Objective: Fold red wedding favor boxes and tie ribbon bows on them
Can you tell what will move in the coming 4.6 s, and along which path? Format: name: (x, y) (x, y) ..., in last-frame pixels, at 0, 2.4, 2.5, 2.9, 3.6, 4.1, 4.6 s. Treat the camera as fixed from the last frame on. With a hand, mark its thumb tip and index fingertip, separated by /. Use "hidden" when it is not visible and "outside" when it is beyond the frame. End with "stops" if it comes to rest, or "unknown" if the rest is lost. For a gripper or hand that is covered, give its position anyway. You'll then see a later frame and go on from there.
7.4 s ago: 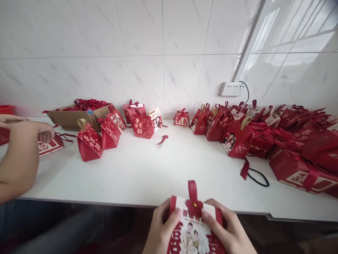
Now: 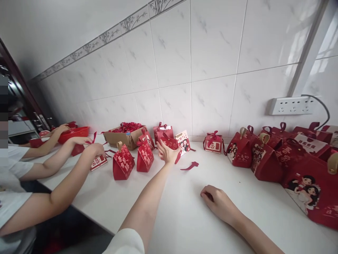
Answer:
red floral favor box with red loop: (171, 150) (207, 195) (207, 194) (208, 193) (204, 195) (213, 217) (217, 213)
small red hexagonal box with ribbon bow: (213, 143) (213, 143) (213, 143) (213, 143) (213, 141) (167, 167) (149, 187)
left hand: (180, 148)/(162, 139) (203, 179)/(210, 176) (202, 178)/(209, 176) (202, 179)/(209, 176) (199, 191)/(201, 189) (228, 224)/(226, 225) (236, 230)/(233, 227)
right hand: (204, 193)/(203, 200) (224, 185)/(220, 191) (223, 185)/(219, 191) (225, 187)/(221, 192) (203, 139)/(222, 135) (172, 179)/(165, 157) (155, 193)/(145, 175)

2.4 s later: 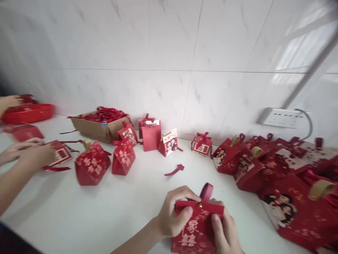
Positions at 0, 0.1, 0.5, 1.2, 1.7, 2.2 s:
red floral favor box with red loop: (194, 227) (195, 226) (196, 225) (185, 227) outside (199, 250)
small red hexagonal box with ribbon bow: (202, 144) (202, 144) (202, 144) (202, 144) (151, 173) (126, 196)
left hand: (193, 208)/(202, 204) (192, 206)/(200, 203) (192, 207)/(201, 205) (186, 218)/(187, 216) outside outside
right hand: (215, 213)/(208, 217) (214, 212)/(207, 216) (215, 214)/(209, 218) (193, 142)/(213, 139) (155, 191)/(149, 166) (132, 210)/(121, 188)

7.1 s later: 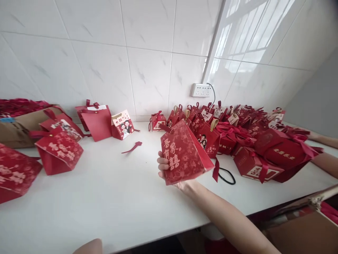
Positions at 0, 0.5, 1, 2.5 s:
red floral favor box with red loop: (183, 154) (192, 160) hidden (159, 156)

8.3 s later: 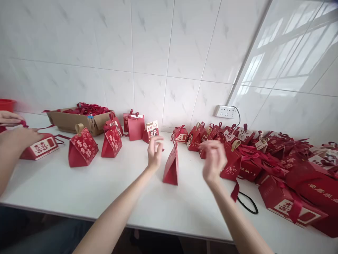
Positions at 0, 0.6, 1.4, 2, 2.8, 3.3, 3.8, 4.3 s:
red floral favor box with red loop: (172, 167) (183, 159) (181, 177) (179, 170) (180, 172) (180, 173) (180, 173) (187, 167)
left hand: (162, 142)/(162, 139) (173, 153)/(173, 158) (171, 151)/(171, 153) (181, 162)/(181, 164) (182, 161)/(181, 162) (182, 162)/(181, 163) (182, 161)/(181, 162) (182, 173)/(191, 171)

